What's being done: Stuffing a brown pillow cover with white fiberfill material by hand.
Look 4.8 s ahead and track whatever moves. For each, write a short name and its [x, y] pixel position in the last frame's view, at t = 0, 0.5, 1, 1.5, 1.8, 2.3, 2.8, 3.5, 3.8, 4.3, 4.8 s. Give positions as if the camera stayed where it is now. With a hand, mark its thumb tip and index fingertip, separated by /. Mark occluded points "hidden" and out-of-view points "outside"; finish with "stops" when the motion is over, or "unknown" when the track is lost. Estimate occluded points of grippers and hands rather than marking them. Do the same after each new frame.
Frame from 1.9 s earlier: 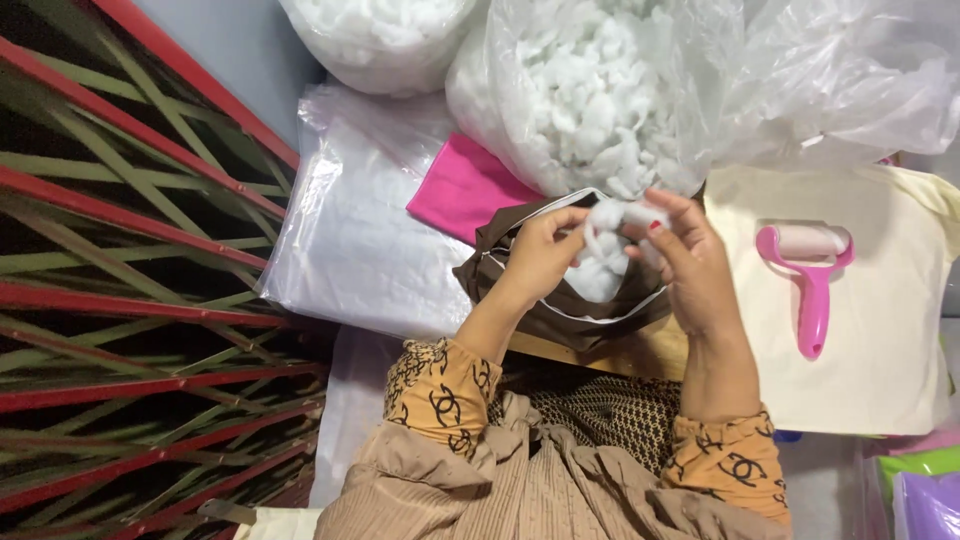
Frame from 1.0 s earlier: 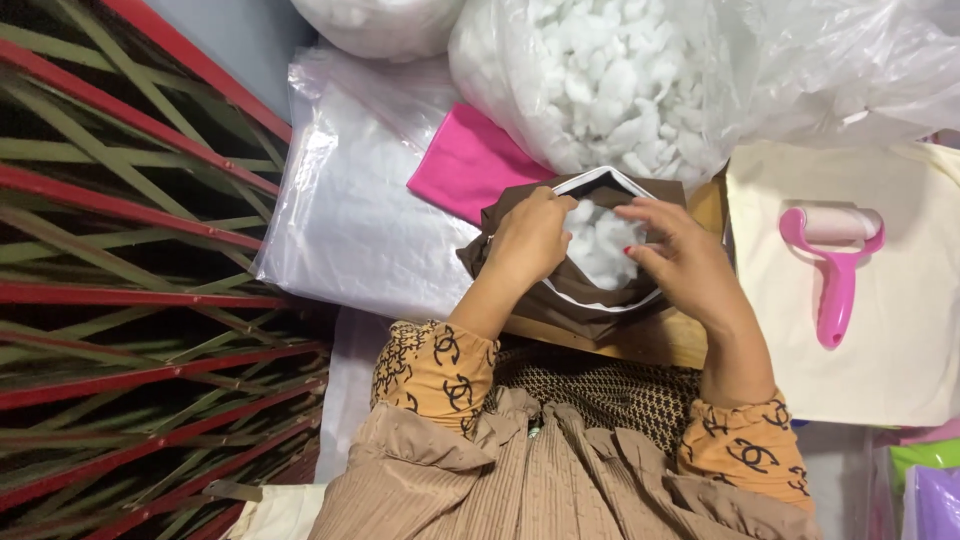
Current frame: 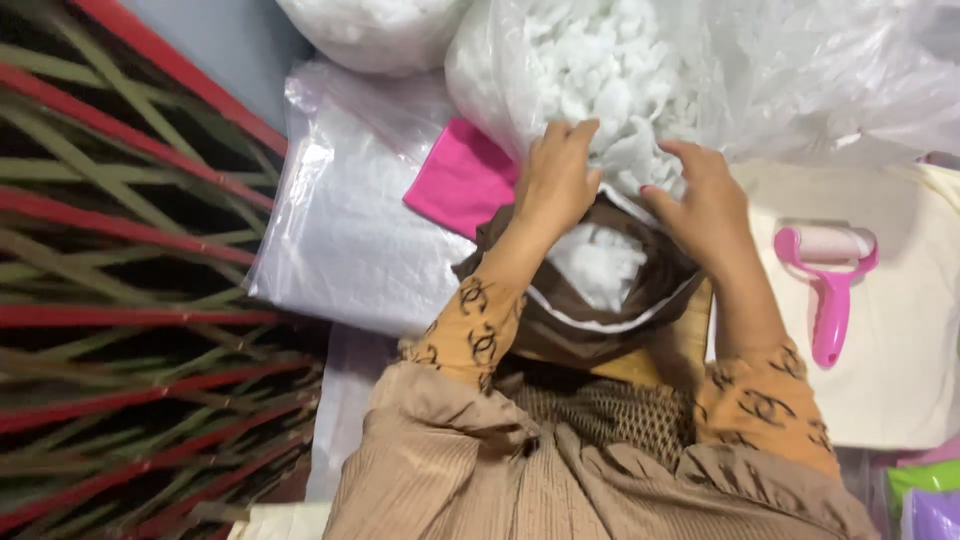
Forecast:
clump of white fiberfill: hidden [620, 111] [654, 189] [607, 240] [596, 241] [599, 239] [606, 236] [637, 233] [651, 228] [610, 264] hidden
left hand: [597, 176]/[595, 128] [586, 122]/[603, 105] [617, 199]/[624, 164] [621, 261]/[614, 211] [570, 241]/[580, 221] [581, 254]/[599, 209] [577, 253]/[599, 194] [626, 262]/[611, 226] [585, 237]/[584, 237] [577, 279]/[587, 252] [635, 278]/[647, 245]
right hand: [644, 193]/[660, 146] [634, 129]/[635, 99] [676, 203]/[691, 165] [636, 258]/[621, 211] [645, 251]/[642, 218] [615, 248]/[611, 233] [616, 239]/[618, 226] [652, 234]/[653, 230] [673, 231]/[676, 231] [655, 273]/[637, 253] [610, 302]/[614, 267]

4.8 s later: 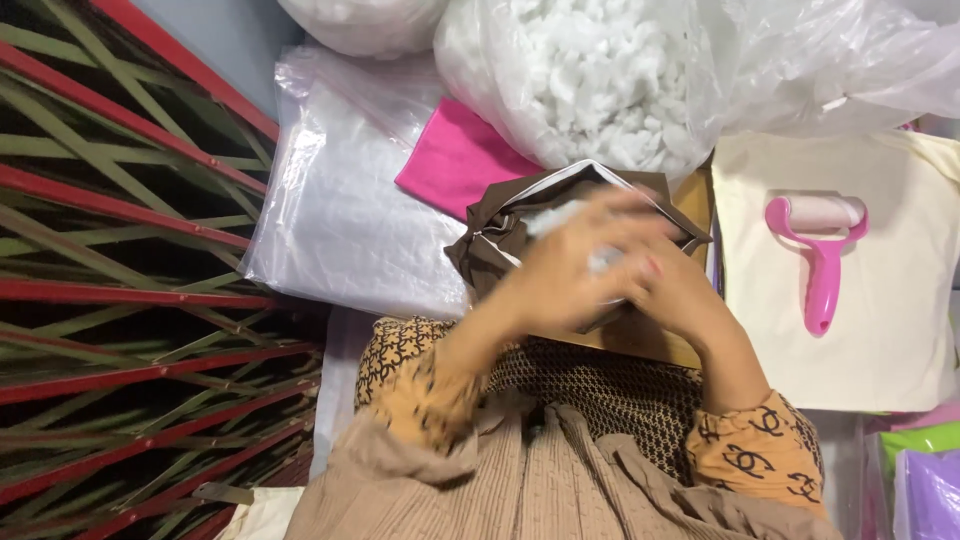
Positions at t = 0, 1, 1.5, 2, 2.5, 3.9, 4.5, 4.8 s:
brown zippered pillow cover: [570, 247] [585, 250] [577, 262] [579, 260] [583, 259] [577, 255] [586, 278] [586, 278]
left hand: [626, 245]/[637, 212] [586, 270]/[600, 218] [559, 263]/[578, 202] [545, 272]/[553, 238] [504, 239]/[508, 223] [575, 272]/[567, 227] [583, 91]/[601, 31] [552, 104]/[575, 85]
right hand: [604, 275]/[607, 241] [628, 257]/[615, 238] [620, 271]/[607, 222] [595, 281]/[585, 242] [664, 239]/[669, 227] [580, 268]/[578, 222] [604, 98]/[610, 36] [617, 121]/[609, 98]

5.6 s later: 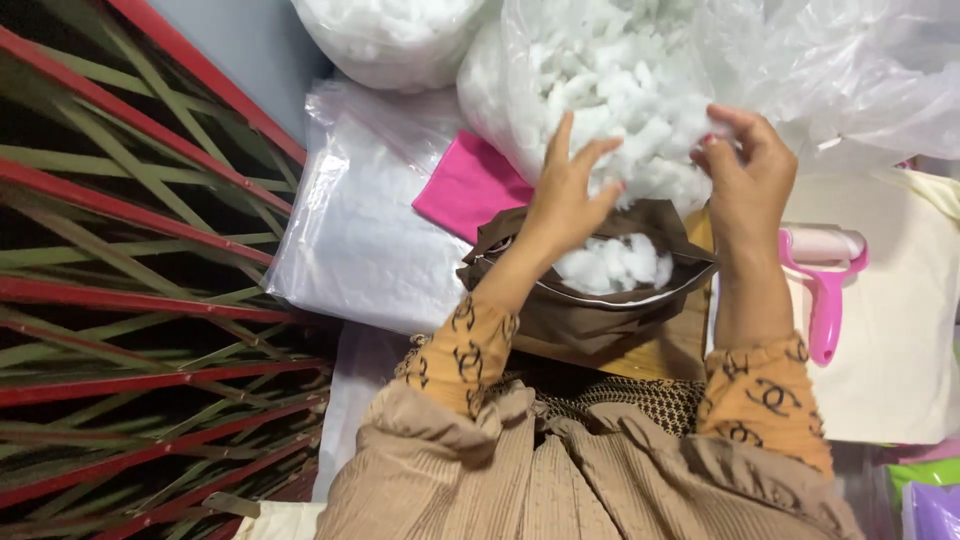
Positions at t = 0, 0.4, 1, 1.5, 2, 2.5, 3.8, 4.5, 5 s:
clump of white fiberfill: [648, 143] [637, 181] [646, 215] [603, 257] [595, 268] hidden hidden hidden hidden
clump of white fiberfill: hidden hidden hidden hidden hidden [604, 192] [596, 201] [593, 286] hidden
left hand: [617, 185]/[617, 144] [605, 241]/[601, 191] [623, 232]/[628, 180] [574, 241]/[584, 223] [573, 278]/[572, 256] [594, 219]/[593, 177] [585, 202]/[595, 183] [563, 275]/[572, 273] [576, 290]/[586, 255]
right hand: [713, 140]/[705, 113] [673, 202]/[674, 177] [645, 220]/[648, 204] [631, 236]/[619, 217] [615, 264]/[605, 233] [625, 197]/[624, 192] [681, 216]/[679, 201] [611, 298]/[597, 277] [591, 302]/[584, 264]

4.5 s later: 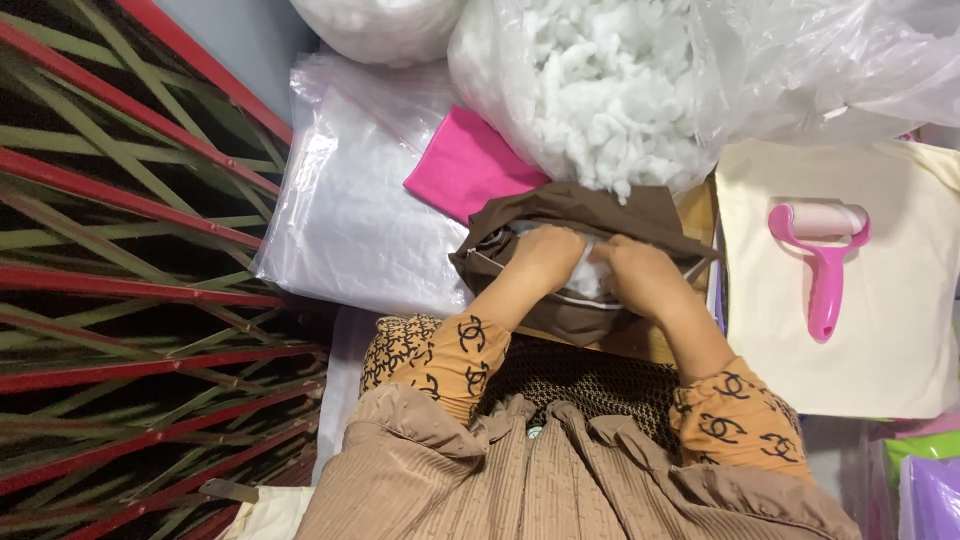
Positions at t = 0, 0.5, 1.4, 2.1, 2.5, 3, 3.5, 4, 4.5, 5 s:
clump of white fiberfill: hidden hidden hidden hidden hidden hidden hidden hidden [642, 105] [641, 131]
left hand: [561, 256]/[569, 254] [573, 271]/[584, 235] [538, 239]/[538, 235] [525, 248]/[522, 249] [548, 229]/[537, 227] [547, 297]/[531, 256] [573, 281]/[561, 222] [594, 159]/[605, 118] [608, 83]/[613, 78] [615, 144]/[628, 128]
right hand: [610, 279]/[595, 258] [589, 283]/[582, 244] [607, 282]/[602, 260] [559, 273]/[547, 248] [599, 250]/[595, 223] [622, 286]/[620, 278] [588, 273]/[590, 226] [605, 187]/[614, 140] [666, 127]/[669, 117] [659, 134]/[671, 121]

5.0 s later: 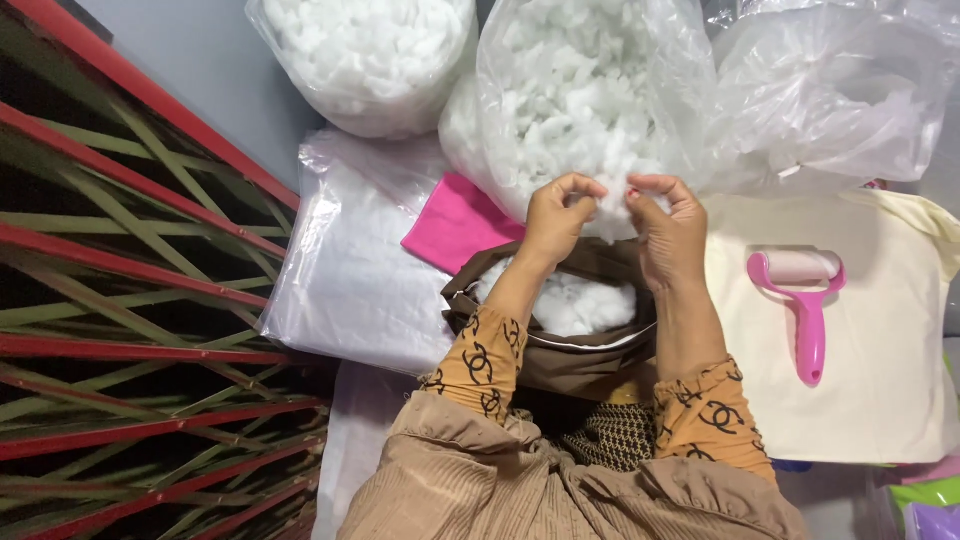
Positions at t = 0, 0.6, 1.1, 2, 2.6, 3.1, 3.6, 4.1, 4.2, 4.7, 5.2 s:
clump of white fiberfill: [615, 192] [639, 183] [616, 232] [612, 219] [622, 204] [644, 199] [608, 202] [641, 206] [645, 205] [637, 206] [667, 215]
left hand: [593, 203]/[603, 189] [618, 221]/[615, 216] [563, 251]/[569, 241] [589, 248]/[578, 212] [586, 177]/[565, 173] [583, 188]/[579, 172] [613, 203]/[603, 176] [583, 201]/[579, 189] [580, 199]/[574, 189] [608, 222]/[610, 205] [573, 212]/[572, 191]
right hand: [631, 195]/[641, 183] [633, 180]/[644, 173] [634, 261]/[629, 268] [624, 256]/[625, 230] [615, 212]/[625, 196] [634, 220]/[648, 196] [610, 236]/[602, 202] [666, 197]/[678, 187] [689, 193]/[704, 185] [616, 221]/[632, 205] [693, 221]/[678, 221]

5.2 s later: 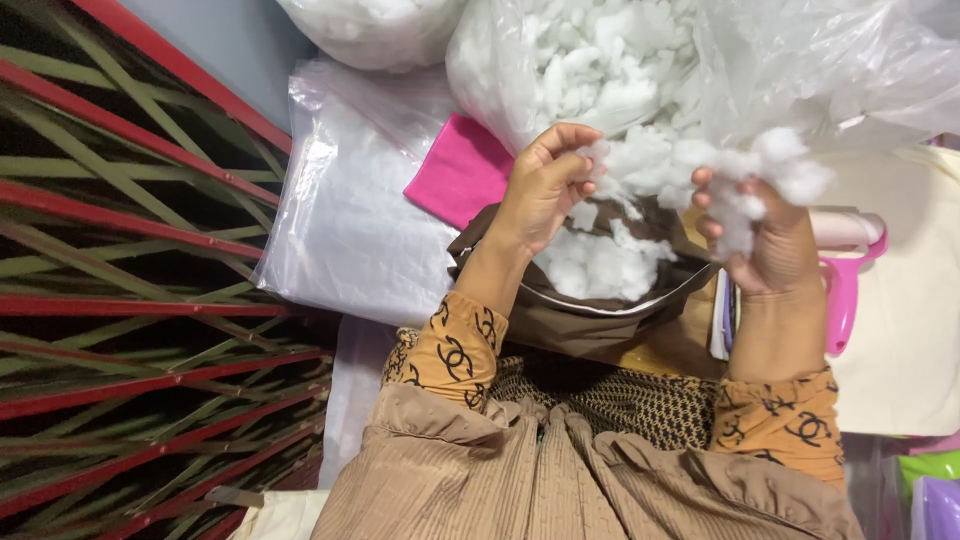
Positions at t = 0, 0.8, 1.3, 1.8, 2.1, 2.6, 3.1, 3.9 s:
clump of white fiberfill: [705, 171] [591, 259] [609, 259] [584, 277] [574, 276] [604, 265] [566, 272] [611, 271]
left hand: [594, 165]/[595, 139] [581, 273]/[570, 264] [588, 288]/[590, 263] [556, 322]/[561, 276] [549, 343]/[555, 284] [591, 286]/[593, 243] [529, 307]/[550, 252] [616, 222]/[623, 172]
right hand: [737, 179]/[717, 178] [609, 300]/[592, 254] [630, 283]/[626, 257] [614, 302]/[610, 279] [588, 333]/[576, 295] [629, 302]/[624, 265] [579, 309]/[574, 278] [675, 192]/[668, 171]

